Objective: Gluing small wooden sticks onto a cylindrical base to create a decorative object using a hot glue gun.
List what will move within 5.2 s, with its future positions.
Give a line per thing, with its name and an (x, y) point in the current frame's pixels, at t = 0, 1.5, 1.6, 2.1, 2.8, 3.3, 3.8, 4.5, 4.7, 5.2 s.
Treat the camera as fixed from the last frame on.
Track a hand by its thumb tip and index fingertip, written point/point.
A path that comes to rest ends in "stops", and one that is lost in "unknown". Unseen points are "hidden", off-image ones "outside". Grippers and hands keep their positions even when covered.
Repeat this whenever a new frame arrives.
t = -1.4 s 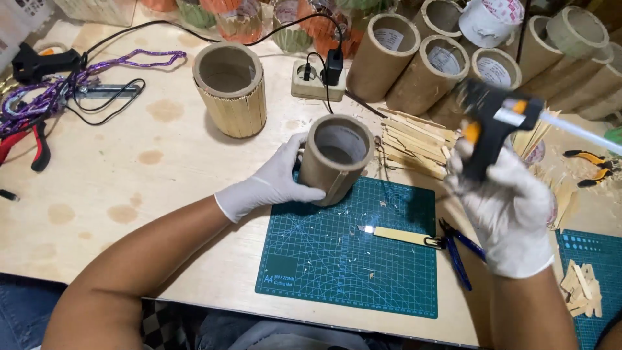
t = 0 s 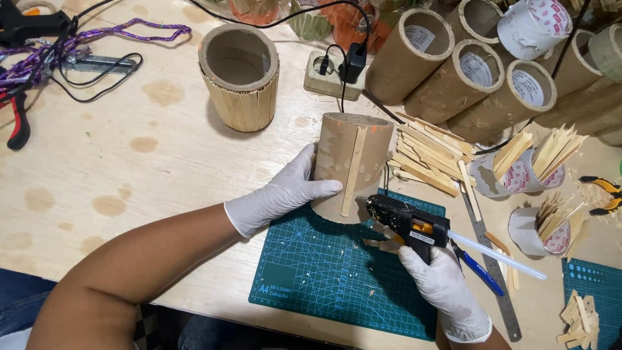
cardboard tube with a few sticks on its side: (351, 167) (348, 164) (348, 163) (349, 163) (349, 168) (356, 192) (364, 215) (365, 218) (359, 199) (353, 177)
black hot glue gun with glue stick: (410, 226) (379, 240) (370, 238) (367, 239) (425, 211) (463, 36) (474, 38) stops
short wooden stick piece: hidden hidden hidden hidden hidden hidden hidden hidden (437, 130) (365, 210)
left hand: (341, 184)/(337, 145) (338, 176)/(338, 141) (337, 174)/(338, 141) (340, 176)/(336, 142) (340, 182)/(336, 143) (335, 218)/(335, 132) (335, 256)/(344, 143) (337, 224)/(332, 143) (326, 197)/(359, 157) (337, 214)/(341, 147)
right hand: (401, 247)/(400, 251) (382, 255)/(383, 234) (380, 251)/(384, 226) (410, 250)/(396, 225) (452, 231)/(452, 185) (469, 52)/(505, 10) (384, 183)/(377, 161) (397, 175)/(376, 139) (450, 123)/(461, 114) (375, 204)/(381, 184)

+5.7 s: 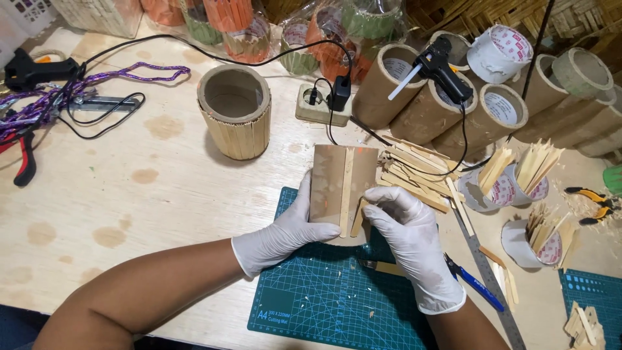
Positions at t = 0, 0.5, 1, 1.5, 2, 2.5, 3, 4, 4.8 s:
cardboard tube with a few sticks on its side: (343, 194) (344, 194) (346, 195) (346, 199) (347, 198) (347, 199) (346, 202) (331, 178) (315, 189)
short wooden stick piece: (358, 219) (354, 221) (355, 222) (356, 225) (357, 224) (356, 229) (353, 234) (334, 215) (317, 220)
left hand: (346, 238)/(321, 165) (347, 239)/(322, 165) (339, 233)/(321, 164) (341, 237)/(324, 166) (340, 236)/(326, 166) (340, 241)/(325, 166) (341, 248)/(325, 165) (336, 228)/(313, 149) (330, 239)/(299, 148)
right hand: (361, 208)/(366, 194) (360, 209)/(362, 191) (356, 243)/(363, 219) (354, 243)/(362, 219) (358, 243)/(365, 218) (355, 253)/(373, 221) (355, 254)/(365, 222) (377, 273)/(373, 261) (437, 274)/(434, 264)

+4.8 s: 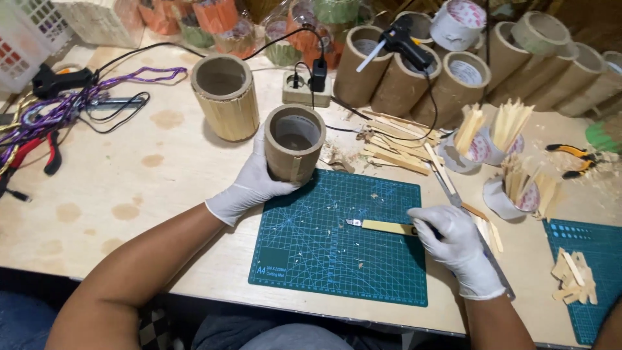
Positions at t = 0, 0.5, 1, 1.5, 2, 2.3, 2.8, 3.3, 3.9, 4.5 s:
cardboard tube with a few sticks on its side: (294, 146) (293, 141) (292, 139) (287, 142) (284, 144) (283, 145) (291, 154) (299, 155) (299, 157) (294, 160)
black hot glue gun with glue stick: (404, 45) (404, 45) (404, 45) (404, 45) (404, 45) (404, 45) (404, 45) (404, 45) (403, 34) (415, 147)
short wooden stick piece: (298, 173) (301, 168) (299, 166) (294, 172) (289, 172) (284, 174) (281, 170) (290, 172) (294, 178) (297, 178)
left hand: (310, 188)/(278, 112) (311, 186)/(277, 111) (306, 179)/(277, 113) (298, 178)/(277, 116) (303, 189)/(273, 116) (302, 186)/(280, 119) (278, 168)/(302, 140) (291, 170)/(306, 140) (292, 177)/(301, 138) (289, 177)/(289, 142)
right hand: (414, 220)/(411, 211) (410, 221)/(406, 214) (425, 217)/(416, 208) (429, 212)/(417, 196) (423, 153)/(409, 142) (394, 148)/(384, 137) (431, 229)/(418, 205) (520, 202)/(518, 186) (403, 57)/(423, 43) (392, 170)/(397, 164)

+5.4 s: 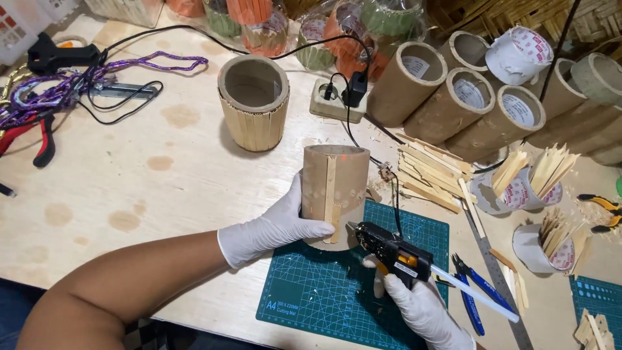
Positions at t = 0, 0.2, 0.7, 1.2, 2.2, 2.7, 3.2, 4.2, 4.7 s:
black hot glue gun with glue stick: (396, 254) (394, 253) (391, 256) (391, 254) (393, 256) (393, 255) (393, 256) (457, 84) (468, 66)
left hand: (334, 229)/(319, 165) (333, 229)/(318, 166) (333, 230)/(318, 165) (334, 230)/(318, 167) (334, 230)/(319, 168) (334, 230)/(318, 169) (334, 230)/(319, 169) (338, 232)/(333, 168) (343, 231)/(334, 167)
right hand: (386, 270)/(367, 258) (384, 270)/(367, 258) (382, 271)/(366, 264) (383, 270)/(366, 264) (380, 272)/(367, 263) (379, 272)/(370, 258) (379, 273)/(372, 257) (450, 111)/(466, 81) (597, 153)/(586, 138)

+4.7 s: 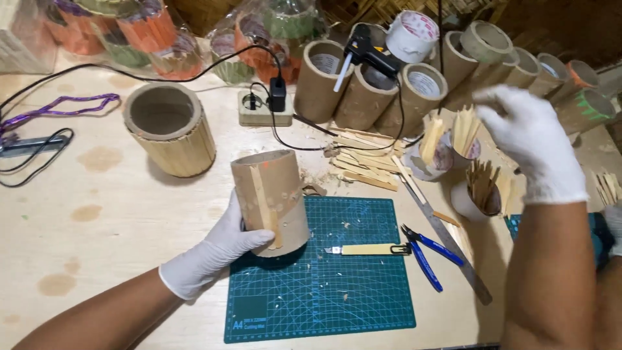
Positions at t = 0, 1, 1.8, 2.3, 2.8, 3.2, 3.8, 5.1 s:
long wooden stick: hidden (472, 183) (291, 214) (291, 206) stops
left hand: (274, 232)/(265, 173) (280, 248)/(263, 177) (278, 247)/(269, 184) (272, 235)/(264, 178) (271, 235)/(262, 177) (274, 237)/(265, 182) stops
right hand: (483, 107)/(474, 96) (492, 173)/(498, 154) (291, 178)/(281, 169) (298, 232)/(291, 201) (296, 246)/(290, 214) stops

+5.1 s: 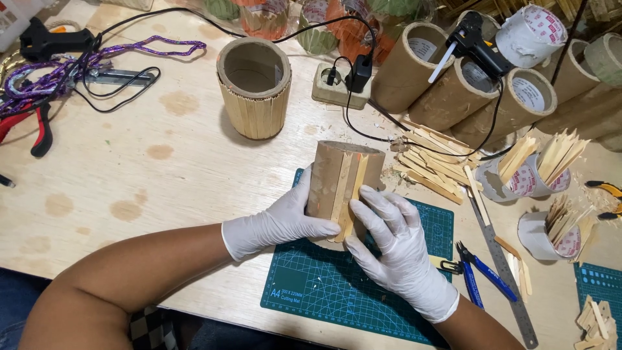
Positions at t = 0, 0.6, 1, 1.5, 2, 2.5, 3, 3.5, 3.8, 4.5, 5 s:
cardboard tube with a few sticks on its side: (344, 194) (345, 198) (330, 175) (331, 163) (335, 172) stops
short wooden stick piece: (343, 220) (343, 225) (335, 203) (340, 196) hidden hidden hidden hidden hidden hidden hidden
yellow craft knife: (439, 263) (439, 263) (439, 263) (439, 263) (439, 263) (452, 272) outside (488, 273) (465, 256) (444, 264) (440, 272)
flat wooden stick piece: hidden hidden hidden hidden hidden hidden hidden (422, 261) (403, 238) (405, 249) (406, 259)
left hand: (340, 228)/(328, 163) (339, 232)/(334, 163) (341, 229)/(336, 152) (339, 215)/(313, 121) (338, 224)/(340, 142) (285, 236)/(286, 189) (323, 312)/(339, 295) (410, 262)/(422, 267) (395, 242)/(395, 251) (396, 248)/(401, 258) (401, 257)/(406, 273)
right hand: (347, 237)/(356, 204) (350, 236)/(360, 208) (400, 242)/(405, 218) (504, 295)/(493, 262) (495, 284)/(492, 258) (468, 285)/(438, 252) (591, 298)/(594, 304) (427, 263)/(423, 259) (431, 255)/(424, 220) (429, 272)/(406, 232) (436, 280)/(398, 243)

